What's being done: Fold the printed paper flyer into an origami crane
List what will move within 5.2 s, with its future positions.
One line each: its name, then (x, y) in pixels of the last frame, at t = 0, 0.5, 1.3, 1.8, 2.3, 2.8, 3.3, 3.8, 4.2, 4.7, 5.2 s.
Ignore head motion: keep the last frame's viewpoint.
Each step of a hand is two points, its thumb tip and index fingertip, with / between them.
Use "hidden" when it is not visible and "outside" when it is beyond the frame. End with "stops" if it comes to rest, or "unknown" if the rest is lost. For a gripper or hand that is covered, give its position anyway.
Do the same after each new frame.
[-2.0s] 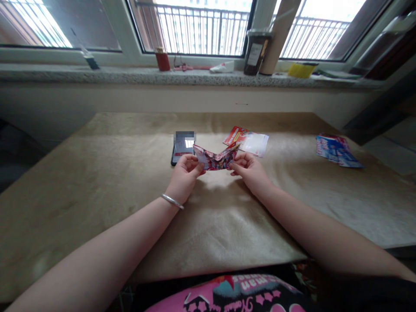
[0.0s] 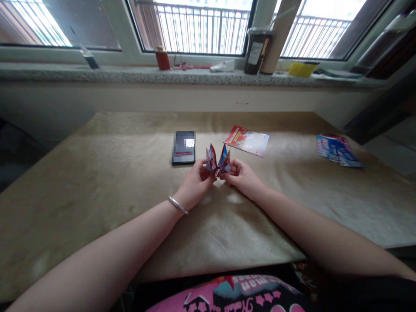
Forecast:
folded printed paper flyer: (218, 163) (218, 164) (218, 163) (218, 166) (217, 169) (218, 169) (218, 171) (218, 173) (218, 175) (218, 177) (219, 179)
left hand: (220, 175)/(215, 164) (221, 179)/(216, 165) (222, 173)/(214, 170) (220, 170)/(216, 172) (219, 169)/(215, 169) (218, 168)/(215, 169) (219, 171)/(215, 170) (218, 171)/(215, 170) (218, 174)/(216, 173) (217, 177)/(217, 175) (217, 178)/(217, 178)
right hand: (218, 176)/(224, 169) (219, 179)/(221, 170) (218, 174)/(224, 170) (219, 173)/(224, 172) (220, 173)/(226, 174) (222, 171)/(227, 172) (222, 171)/(224, 170) (219, 173)/(223, 172) (219, 175)/(222, 175) (220, 178)/(221, 177) (221, 180)/(221, 179)

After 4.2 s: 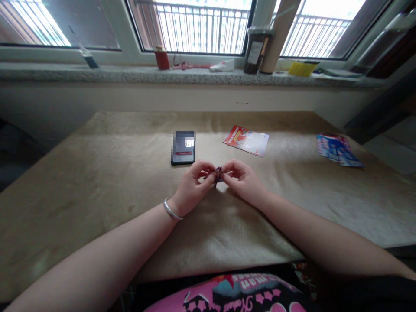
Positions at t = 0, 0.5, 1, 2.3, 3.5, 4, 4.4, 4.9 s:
folded printed paper flyer: (218, 175) (218, 178) (218, 179) (219, 172) (218, 165) (218, 166) (219, 164) (217, 172)
left hand: (218, 174)/(215, 173) (216, 177)/(217, 176) (216, 178)/(216, 178) (214, 183)/(222, 173) (222, 181)/(219, 168) (220, 182)/(217, 168) (221, 177)/(218, 168) (218, 169)/(216, 167)

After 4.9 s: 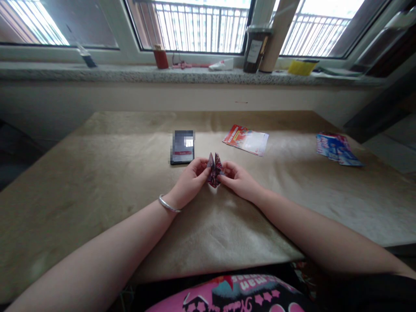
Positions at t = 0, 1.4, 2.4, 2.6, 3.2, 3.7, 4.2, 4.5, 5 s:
left hand: (216, 168)/(214, 166) (217, 176)/(221, 168) (214, 180)/(220, 179) (213, 181)/(219, 178) (208, 184)/(218, 183) (207, 187)/(219, 185) (204, 187)/(220, 182) (208, 188)/(222, 182) (207, 190)/(221, 182)
right hand: (215, 177)/(217, 174) (219, 174)/(225, 169) (221, 176)/(218, 175) (220, 177)/(217, 180) (220, 182)/(216, 185) (221, 183)/(218, 186) (226, 181)/(218, 183) (225, 181)/(219, 183) (230, 176)/(227, 177)

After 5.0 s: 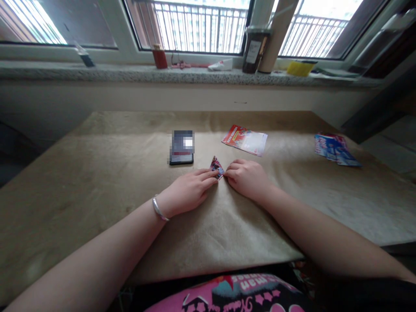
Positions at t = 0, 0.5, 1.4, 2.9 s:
left hand: (206, 190)/(219, 183) (206, 193)/(220, 181) (208, 197)/(222, 184) (212, 190)/(218, 172)
right hand: (228, 176)/(225, 177) (222, 178)/(214, 175) (219, 179)/(212, 166) (227, 177)/(226, 177)

